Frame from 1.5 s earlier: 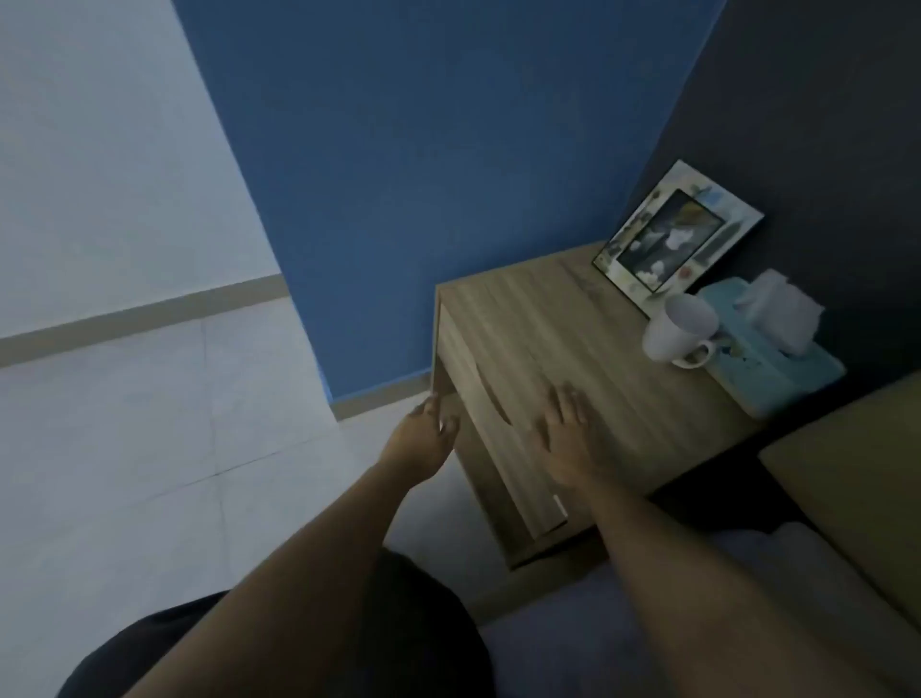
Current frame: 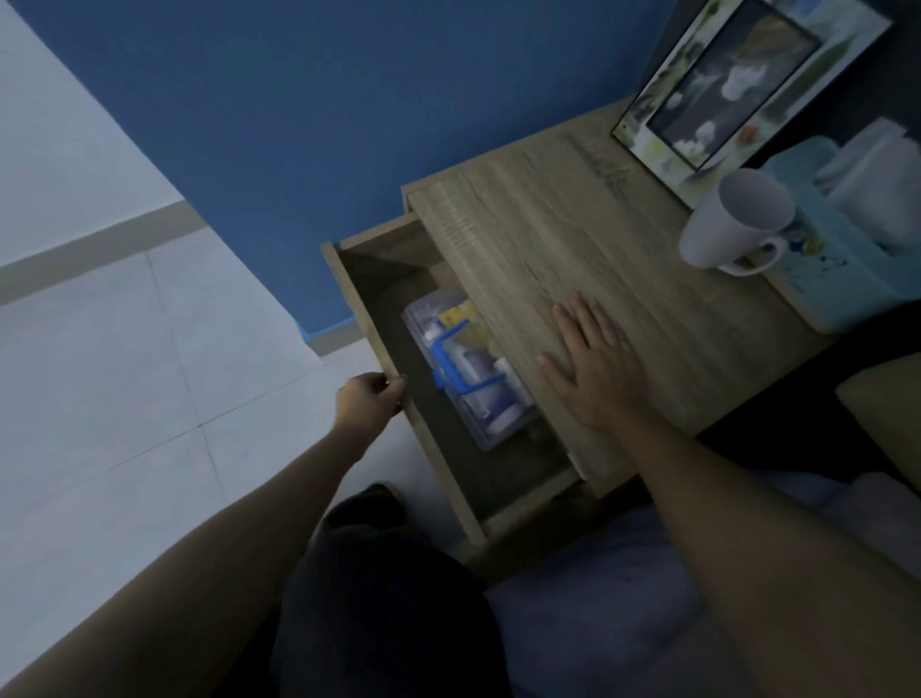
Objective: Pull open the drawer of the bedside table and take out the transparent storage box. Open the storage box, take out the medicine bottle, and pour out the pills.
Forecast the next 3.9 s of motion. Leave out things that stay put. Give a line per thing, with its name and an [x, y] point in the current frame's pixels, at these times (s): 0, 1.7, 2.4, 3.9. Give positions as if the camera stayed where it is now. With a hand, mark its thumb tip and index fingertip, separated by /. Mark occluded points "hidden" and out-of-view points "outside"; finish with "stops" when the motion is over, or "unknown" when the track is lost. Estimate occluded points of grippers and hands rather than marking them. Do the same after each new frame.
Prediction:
wooden drawer: [424, 396] [431, 416] stops
transparent storage box with blue handle: [469, 368] [419, 363] [516, 185] [547, 218]
left hand: [397, 379]/[401, 397] [382, 304]/[367, 296] [421, 142]/[397, 175] [553, 250]/[547, 275]
right hand: [544, 356]/[562, 305] [430, 405]/[486, 415] [615, 211]/[655, 200] [603, 228]/[627, 195]

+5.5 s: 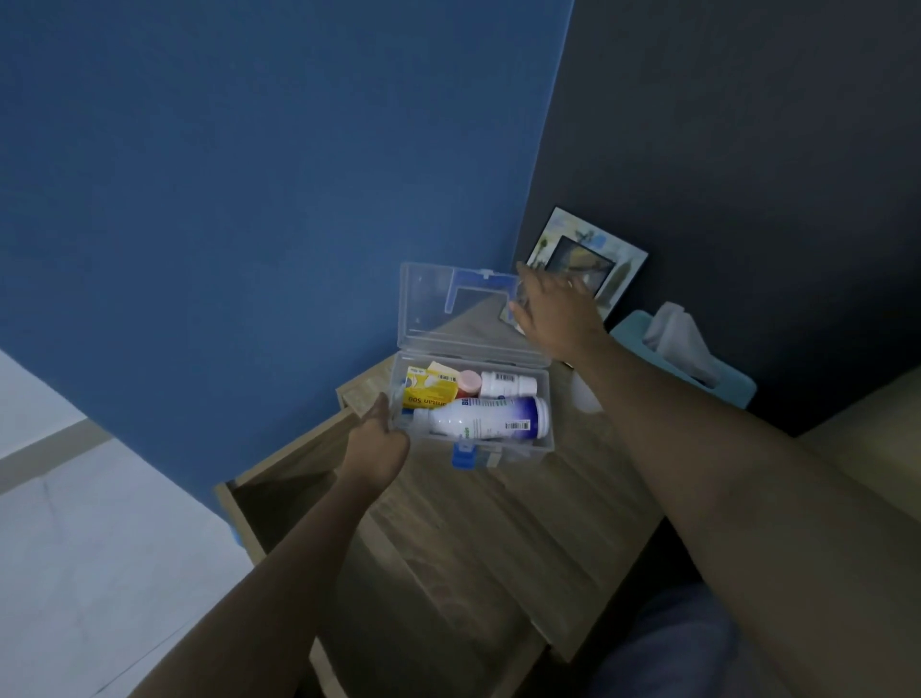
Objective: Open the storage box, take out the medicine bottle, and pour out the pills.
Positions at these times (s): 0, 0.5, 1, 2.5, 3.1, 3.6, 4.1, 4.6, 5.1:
small clear pill bottle: [468, 387] [468, 387] [461, 385] [686, 611] [647, 587] [624, 561] [604, 544] [593, 534] [586, 520]
pink bottle cap: [468, 381] [468, 381] [461, 379] [680, 612] [634, 581] [613, 556] [593, 541] [585, 530] [555, 528]
left hand: [394, 435]/[380, 389] [386, 430]/[378, 391] [381, 429]/[376, 391] [575, 495]/[564, 481] [569, 477]/[536, 485] [563, 478]/[531, 482] [561, 478]/[530, 474] [567, 485]/[550, 468] [541, 453]/[523, 465]
right hand: [516, 301]/[525, 270] [498, 316]/[501, 294] [471, 386]/[456, 368] [537, 521]/[567, 447] [538, 511]/[548, 479] [539, 504]/[548, 468] [535, 509]/[545, 470] [537, 509]/[546, 471] [540, 522]/[564, 485]

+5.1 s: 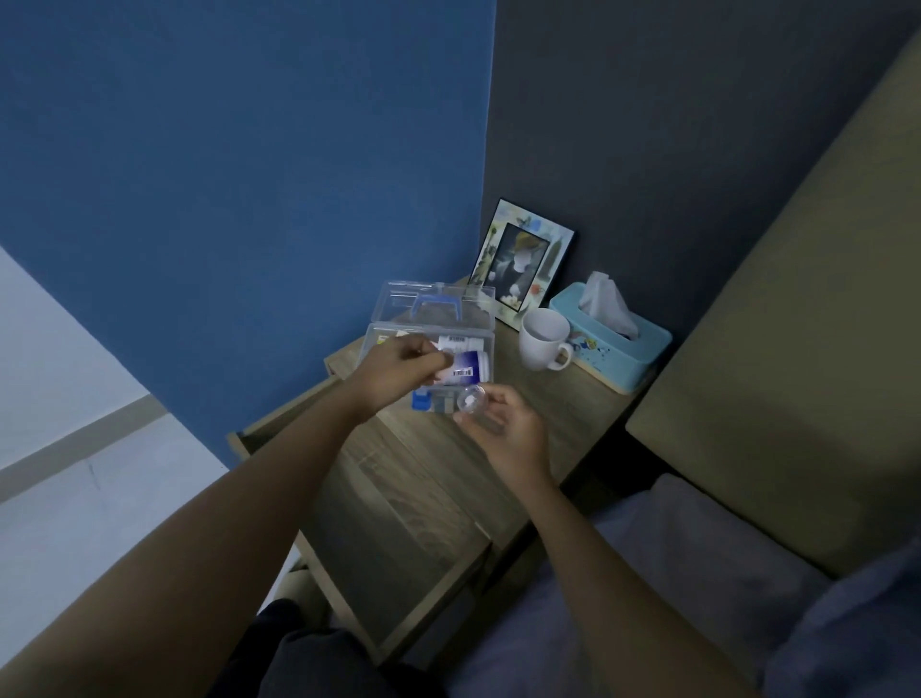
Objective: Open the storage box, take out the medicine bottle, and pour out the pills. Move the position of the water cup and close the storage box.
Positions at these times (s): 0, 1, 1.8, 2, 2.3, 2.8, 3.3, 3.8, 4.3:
small clear pill bottle: [472, 402] [498, 462] stops
pink bottle cap: [462, 417] [473, 452] stops
white mug: [544, 338] [544, 338] [544, 338] [544, 338] [542, 337] [540, 338] [523, 400] [520, 400] [501, 392]
left hand: [450, 366]/[441, 378] [475, 457]/[466, 424] [448, 461]/[443, 424] [449, 462]/[444, 426] [450, 463]/[445, 426] [451, 463]/[446, 426] [450, 462]/[444, 426] [450, 463]/[445, 426] [413, 387]/[411, 381]
right hand: [457, 421]/[475, 395] [489, 475]/[499, 457] [558, 369]/[569, 370] [573, 343]/[566, 356] [579, 334]/[557, 346] [576, 338]/[564, 342] [556, 408]/[549, 407] [560, 411]/[547, 409] [567, 333]/[560, 339]

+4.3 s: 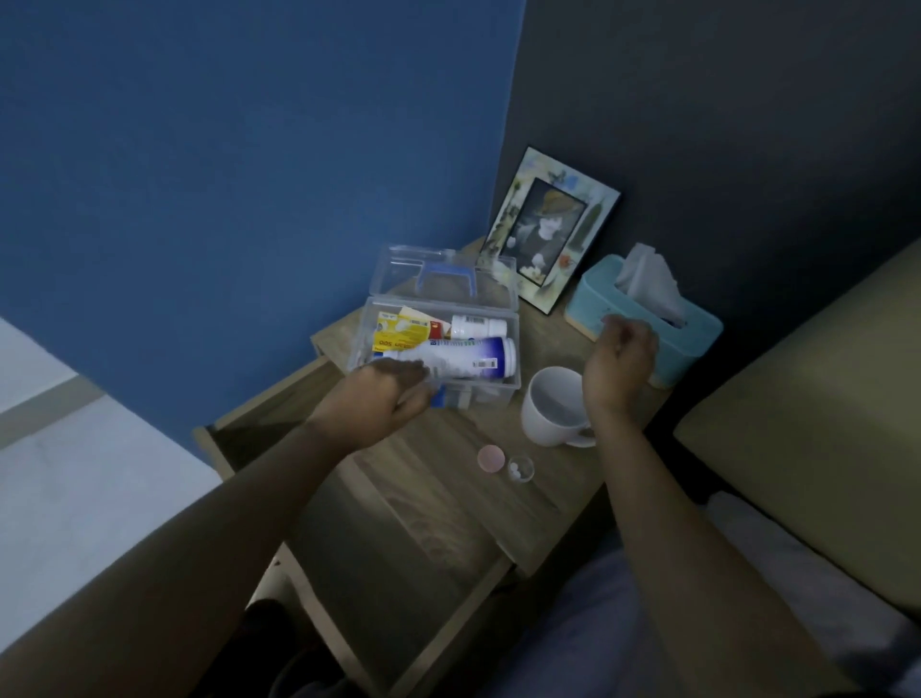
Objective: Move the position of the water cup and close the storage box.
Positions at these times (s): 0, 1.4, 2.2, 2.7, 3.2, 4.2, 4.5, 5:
left hand: [429, 386]/[424, 376] [358, 333]/[363, 346] [353, 321]/[374, 350] [360, 327]/[369, 364] [390, 407]/[404, 416] [423, 403]/[432, 407] [428, 404]/[433, 410] [432, 386]/[437, 405]
right hand: [619, 322]/[606, 328] [537, 211]/[523, 228] [484, 367]/[462, 328] [455, 384]/[446, 326] [450, 383]/[438, 329] [446, 381]/[437, 328] [440, 390]/[434, 330] [439, 377]/[434, 330]

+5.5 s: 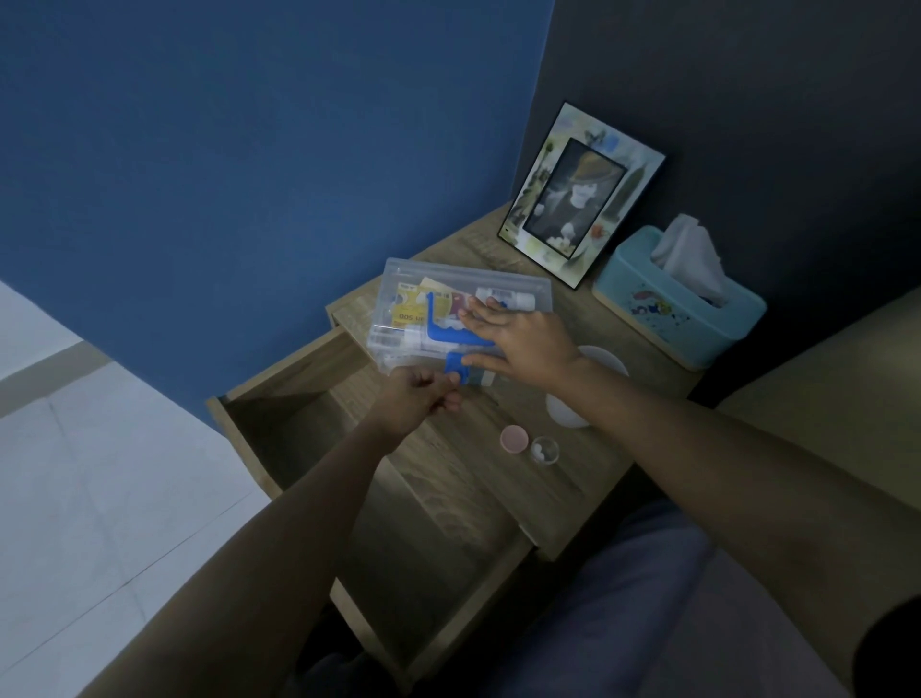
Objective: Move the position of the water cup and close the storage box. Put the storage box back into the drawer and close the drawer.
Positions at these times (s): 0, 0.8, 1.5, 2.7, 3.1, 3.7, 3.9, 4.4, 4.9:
wooden drawer: [389, 518] [389, 518] [389, 518] [389, 518] [389, 518] [389, 518] [389, 518] [347, 529] [379, 488]
transparent storage box with blue handle: [458, 322] [459, 321] [465, 323] [346, 448] [365, 467] [368, 465] [366, 466] [361, 475] [361, 475]
left hand: [458, 377]/[462, 393] [435, 386]/[435, 383] [415, 297]/[372, 308] [289, 382]/[263, 376] [331, 427]/[320, 417] [329, 432]/[316, 421] [328, 428]/[315, 419] [233, 411]/[233, 429] [276, 364]/[293, 393]
right hand: [464, 354]/[460, 306] [461, 353]/[461, 303] [486, 301]/[551, 270] [372, 458]/[465, 448] [381, 492]/[463, 486] [377, 491]/[448, 481] [376, 491]/[446, 482] [395, 435]/[433, 392] [396, 442]/[436, 392]

